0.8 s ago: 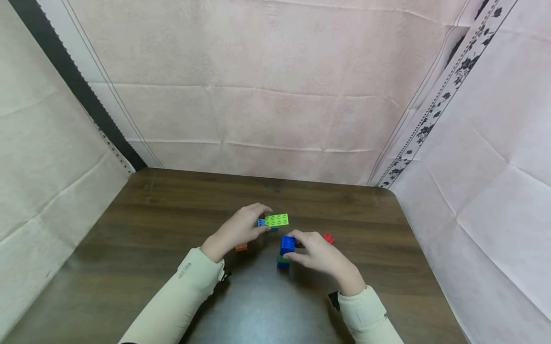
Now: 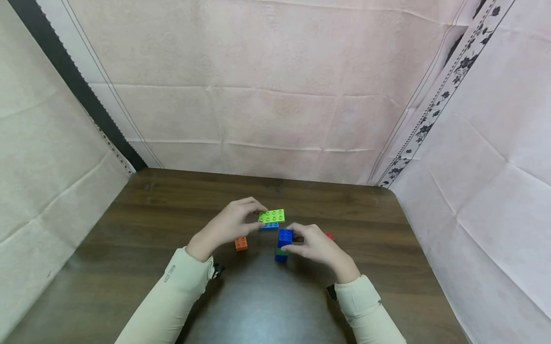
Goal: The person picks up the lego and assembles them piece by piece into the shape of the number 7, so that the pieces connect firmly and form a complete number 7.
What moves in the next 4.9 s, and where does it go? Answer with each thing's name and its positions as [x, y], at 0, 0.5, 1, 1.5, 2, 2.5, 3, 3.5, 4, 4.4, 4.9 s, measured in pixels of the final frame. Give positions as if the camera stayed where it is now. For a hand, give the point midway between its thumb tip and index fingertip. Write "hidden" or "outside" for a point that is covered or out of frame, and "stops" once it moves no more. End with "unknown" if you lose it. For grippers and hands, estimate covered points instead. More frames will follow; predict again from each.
lime green lego brick: [272, 216] [277, 230] stops
left hand: [264, 220] [270, 232] [273, 234] [278, 235] stops

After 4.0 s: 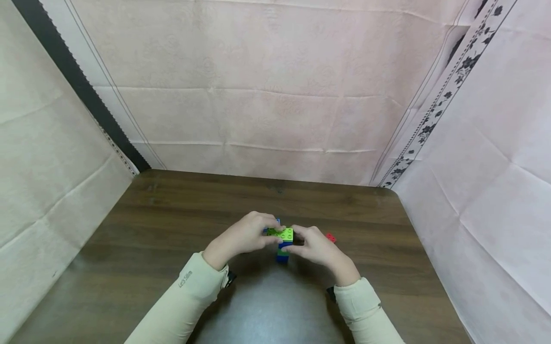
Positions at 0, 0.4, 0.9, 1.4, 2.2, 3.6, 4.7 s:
red lego brick: [331, 238] [331, 238] [331, 238] [331, 238] [328, 237] [284, 216] [263, 219]
left hand: [281, 239] [281, 238] [281, 238] [280, 238] [280, 238] [283, 214] [264, 221]
right hand: [281, 245] [282, 245] [281, 245] [281, 245] [322, 238] [288, 218] [280, 234]

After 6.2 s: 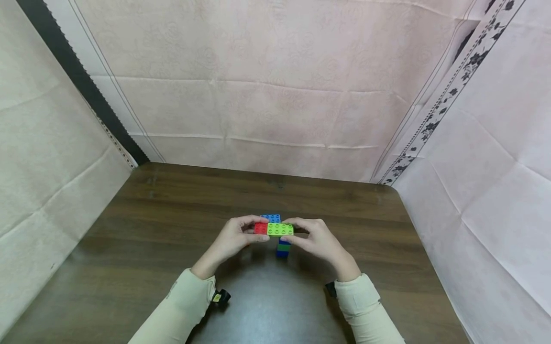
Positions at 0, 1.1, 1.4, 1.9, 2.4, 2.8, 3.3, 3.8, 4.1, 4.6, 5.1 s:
right hand: [280, 233] [278, 234] [278, 234] [278, 234] [280, 230] [283, 214] [274, 216] [272, 219] [273, 218] [281, 214] [281, 215]

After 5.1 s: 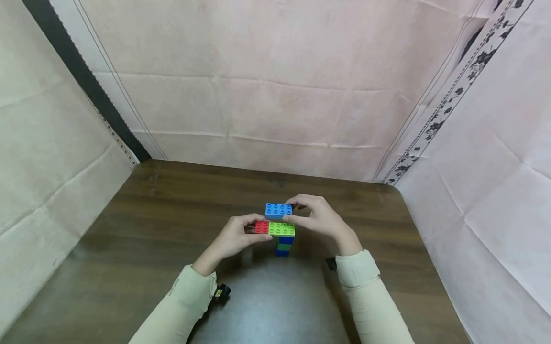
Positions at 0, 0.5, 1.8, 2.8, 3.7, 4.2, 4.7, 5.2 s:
light blue lego brick: [278, 210] [271, 224] [269, 225] stops
left hand: [269, 230] [268, 231] [268, 232] [268, 231] [269, 232] [269, 231] [270, 232] [266, 220]
right hand: [283, 214] [277, 227] [274, 228] stops

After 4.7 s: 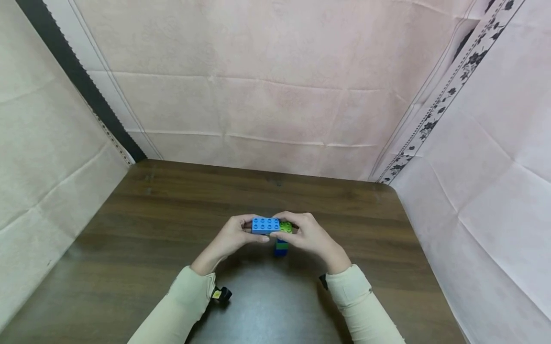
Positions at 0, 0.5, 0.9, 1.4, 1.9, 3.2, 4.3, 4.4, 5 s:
left hand: [267, 231] [262, 219] [262, 219] [259, 221] [267, 222] [269, 231] [268, 231] [269, 231] [266, 227]
right hand: [270, 229] [268, 229] [270, 229] [270, 229] [278, 229] stops

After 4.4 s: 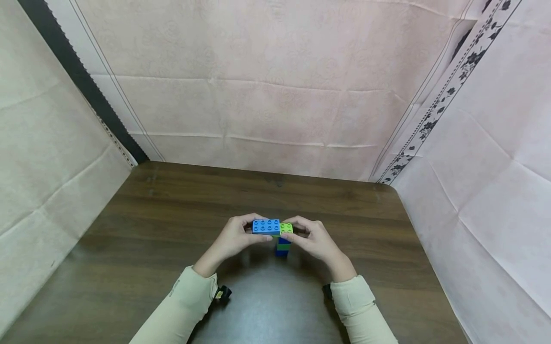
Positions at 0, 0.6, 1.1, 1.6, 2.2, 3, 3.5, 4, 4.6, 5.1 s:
lime green lego brick: [284, 228] [284, 228] [284, 229] [284, 229] [285, 230] [279, 227] hidden hidden [269, 234] [269, 234]
orange lego brick: hidden hidden [243, 239] [243, 236] [243, 224] [271, 211] [282, 226] stops
left hand: [269, 231] [266, 227] [259, 220] [247, 235] [247, 223] [270, 213] [282, 227] [280, 226] [258, 225] [258, 228]

